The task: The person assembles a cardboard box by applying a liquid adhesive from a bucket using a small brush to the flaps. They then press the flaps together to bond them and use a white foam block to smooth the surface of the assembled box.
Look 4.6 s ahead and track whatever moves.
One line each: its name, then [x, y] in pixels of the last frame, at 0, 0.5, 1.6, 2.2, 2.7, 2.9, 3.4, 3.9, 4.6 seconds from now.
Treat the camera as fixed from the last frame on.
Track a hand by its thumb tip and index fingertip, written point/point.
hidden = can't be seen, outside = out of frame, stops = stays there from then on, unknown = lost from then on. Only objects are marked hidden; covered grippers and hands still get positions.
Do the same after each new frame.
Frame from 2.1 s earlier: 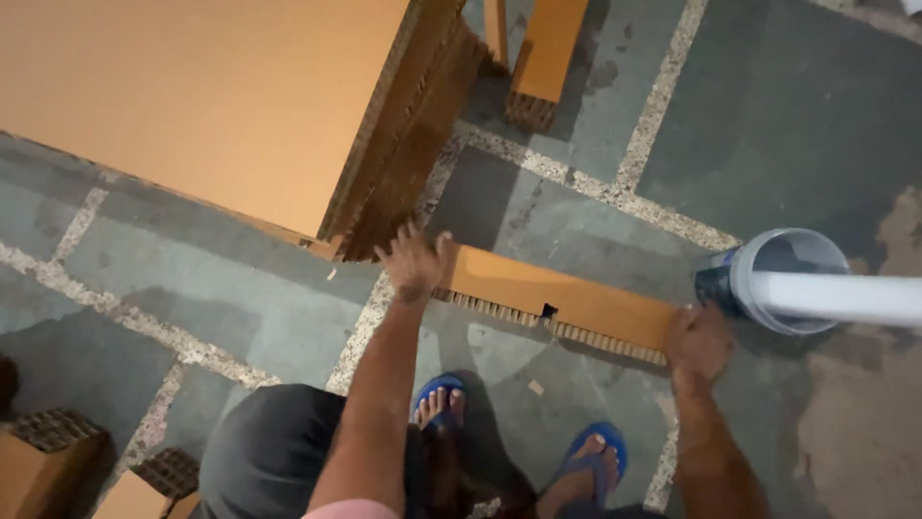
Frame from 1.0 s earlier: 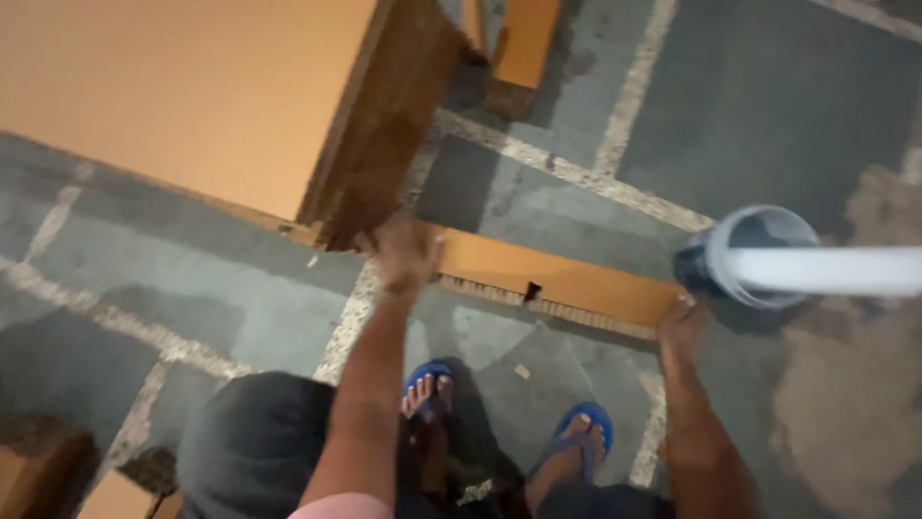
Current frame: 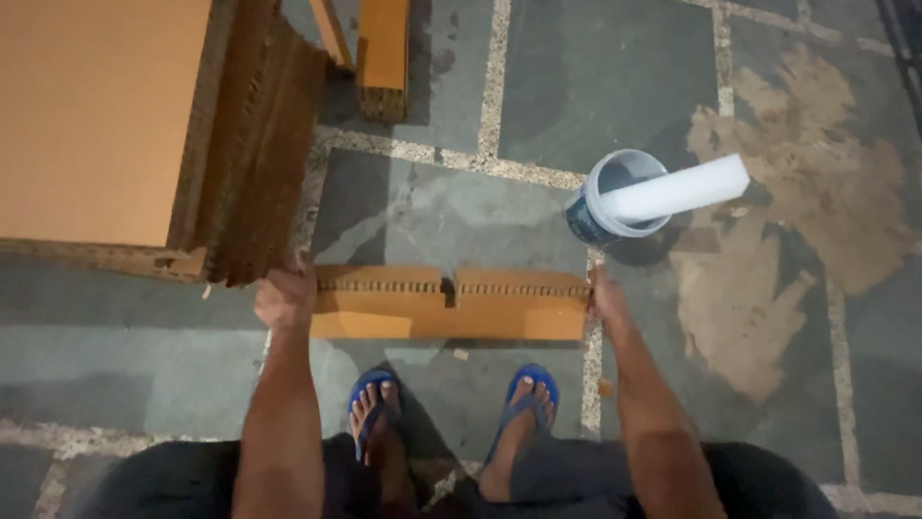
notched honeycomb cardboard beam: [449, 303] [451, 269] [468, 284] [464, 276] [459, 275] stops
left hand: [307, 252]/[283, 276] [437, 249]/[426, 236] [457, 260]/[443, 250] [451, 255]/[442, 247] [450, 254]/[443, 247] [453, 257]/[444, 246] [451, 252]/[440, 231] [465, 249]/[445, 224] [570, 264]/[561, 238]
right hand: [601, 259]/[588, 282] [520, 255]/[536, 238] [557, 268]/[563, 255] [535, 266]/[546, 241] [460, 284]/[468, 250] [551, 280]/[557, 245] [472, 287]/[477, 254] [669, 265]/[631, 251] [587, 253]/[568, 206]

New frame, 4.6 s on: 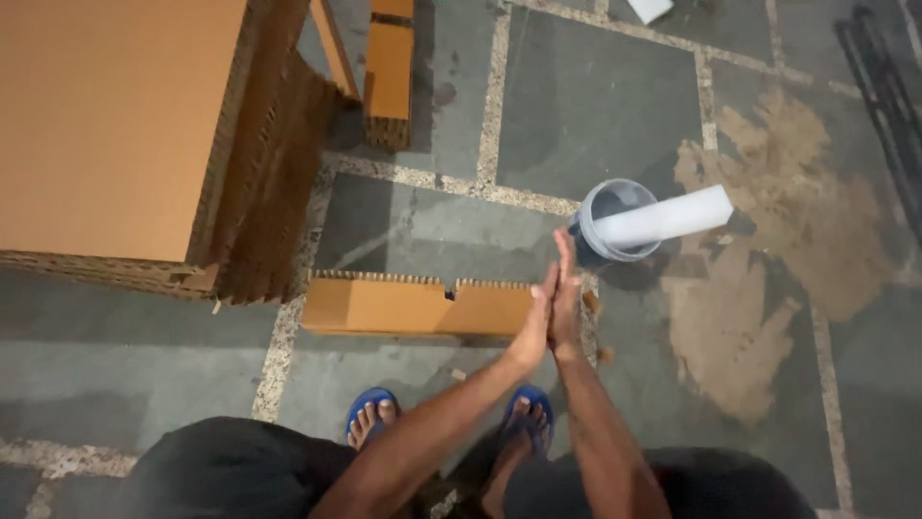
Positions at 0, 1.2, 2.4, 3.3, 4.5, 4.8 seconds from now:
left hand: [563, 293]/[553, 268] [580, 319]/[589, 242] [500, 260]/[522, 245] [389, 289]/[371, 261] [456, 274]/[433, 261] [472, 270]/[440, 247]
right hand: [580, 282]/[560, 236] [603, 277]/[553, 234] [532, 328]/[503, 260] [383, 295]/[389, 261] [462, 278]/[468, 260] [468, 277]/[471, 261]

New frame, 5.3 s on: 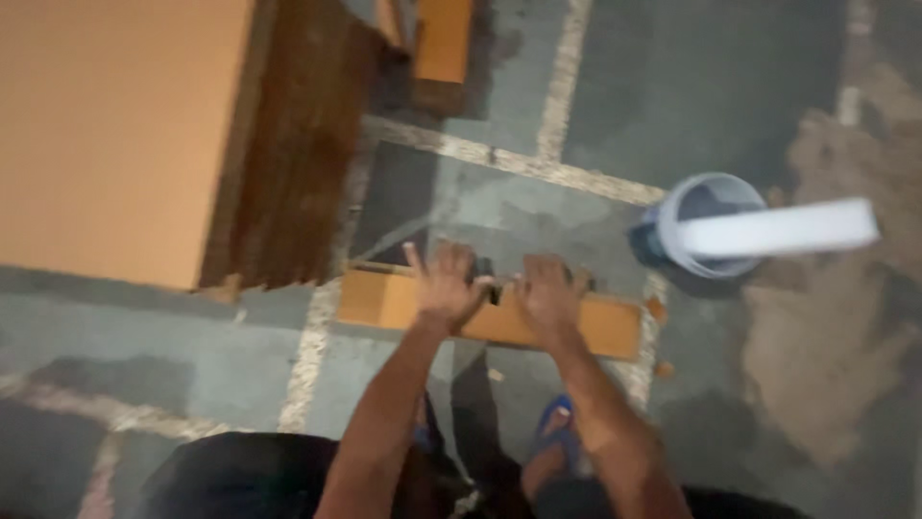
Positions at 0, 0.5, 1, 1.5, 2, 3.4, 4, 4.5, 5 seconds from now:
left hand: [487, 277]/[464, 249] [506, 280]/[485, 249] [500, 277]/[484, 248] [495, 279]/[484, 251] [492, 276]/[481, 249] [500, 275]/[484, 247] [517, 285]/[511, 251] [418, 264]/[380, 229] [405, 252]/[371, 220]
right hand: [519, 280]/[529, 260] [586, 292]/[601, 260] [612, 284]/[629, 258] [623, 281]/[643, 257] [587, 293]/[596, 270] [550, 337]/[554, 311] [516, 316]/[539, 277] [526, 304]/[543, 269] [537, 292]/[541, 265]

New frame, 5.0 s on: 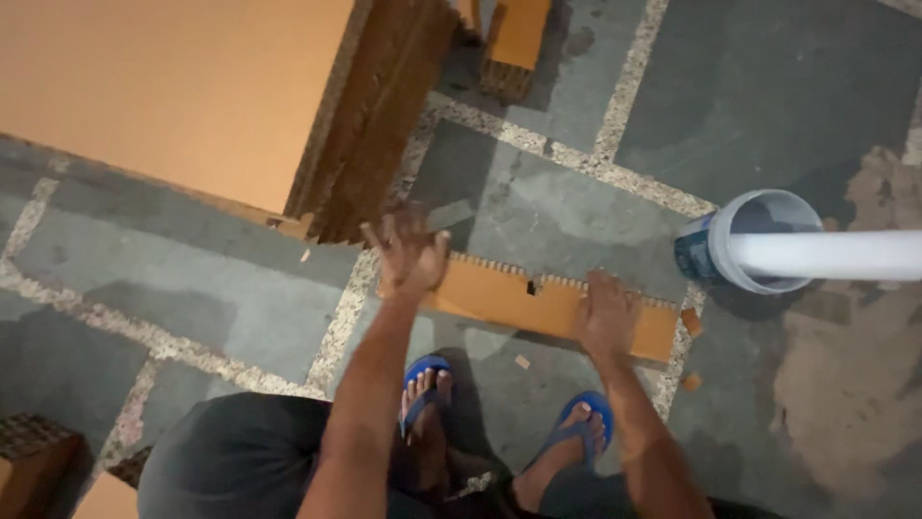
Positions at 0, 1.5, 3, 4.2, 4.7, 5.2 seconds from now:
notched honeycomb cardboard beam: [527, 303] [525, 296] [542, 313] [529, 311] [541, 309] [541, 316]
left hand: [463, 238]/[436, 203] [558, 254]/[548, 214] [577, 302]/[557, 285] [472, 261]/[444, 229] [375, 216]/[381, 227] [370, 225]/[377, 243]
right hand: [585, 298]/[593, 272] [579, 296]/[586, 274] [579, 285]/[578, 283] [593, 301]/[605, 280] [733, 308]/[703, 305] [750, 323]/[689, 310]

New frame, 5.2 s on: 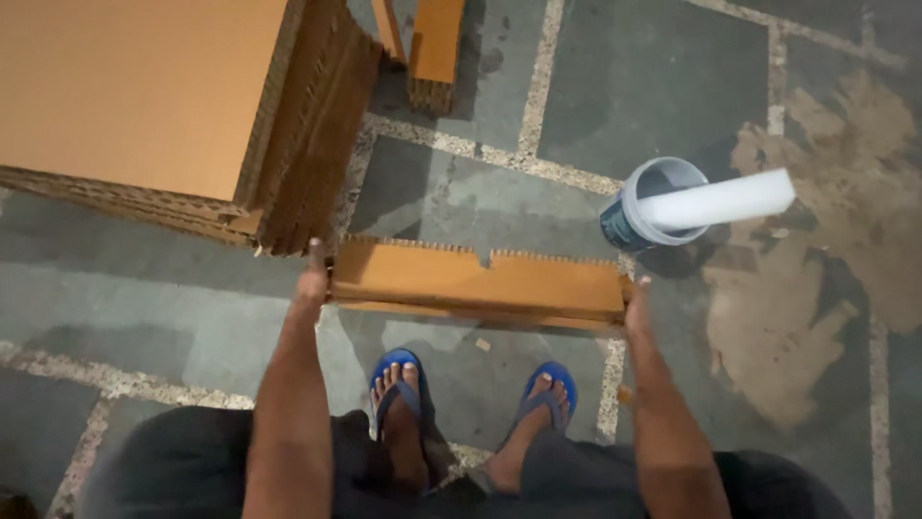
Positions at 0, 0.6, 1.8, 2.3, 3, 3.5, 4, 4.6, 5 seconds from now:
notched honeycomb cardboard beam: [480, 284] [491, 286] [485, 269] [485, 269] [485, 269] [485, 269] [485, 269] [487, 265] [465, 265]
long white foam block: [716, 202] [716, 202] [716, 202] [716, 202] [716, 202] [716, 202] [716, 202] [713, 213] [701, 191]
left hand: [315, 243]/[323, 265] [368, 246]/[355, 237] [474, 208]/[463, 180] [617, 311]/[632, 239] [557, 192]/[563, 170] [651, 324]/[650, 255] [618, 278]/[627, 197] [455, 321]/[482, 260] [444, 293]/[456, 252]
right hand: [649, 268]/[605, 274] [621, 282]/[623, 285] [589, 253]/[576, 225] [656, 258]/[614, 201] [679, 228]/[662, 166] [706, 238]/[651, 179] [694, 236]/[631, 173] [720, 209]/[758, 212] [692, 194]/[753, 188]

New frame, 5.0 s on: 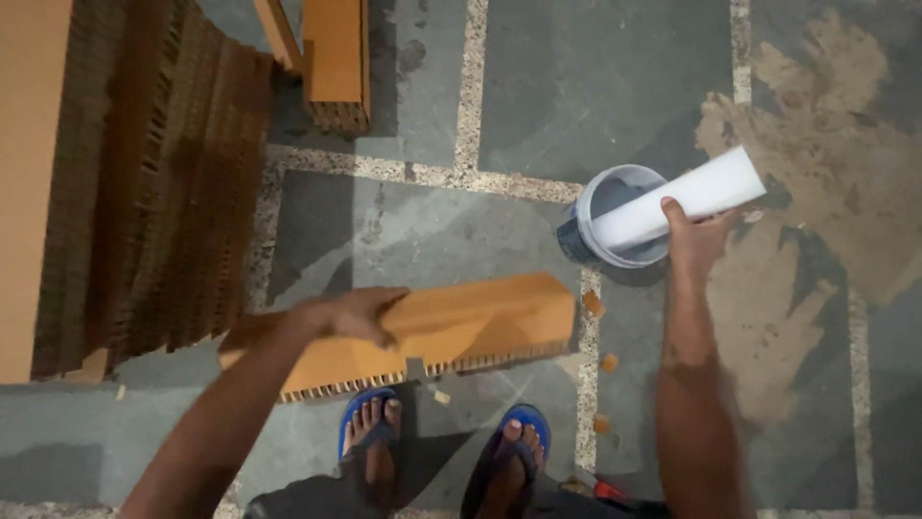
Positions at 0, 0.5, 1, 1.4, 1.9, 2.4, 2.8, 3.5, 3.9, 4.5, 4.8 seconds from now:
notched honeycomb cardboard beam: [403, 334] [405, 312] [389, 280] [397, 281] [382, 281] [393, 273] [391, 276] [386, 273] [373, 276] [363, 279] [364, 275]
long white foam block: [678, 200] [706, 220] [737, 200] [701, 205] [690, 198] [689, 183] [713, 210] [636, 181] [495, 209] [563, 163] [542, 153]
left hand: [390, 350]/[404, 291] [396, 322]/[386, 262] [366, 290]/[355, 266] [362, 334]/[355, 251] [363, 333]/[348, 265] [343, 342]/[328, 281] [342, 347]/[327, 286] stops
right hand: [668, 204]/[738, 193] [674, 227]/[730, 194] [713, 206]/[762, 199] [662, 227]/[716, 203] [652, 211]/[688, 194] [652, 206]/[689, 184] [689, 210]/[684, 199] [624, 199]/[626, 190] [472, 236]/[490, 220] [532, 191]/[558, 172] [521, 187]/[539, 167]

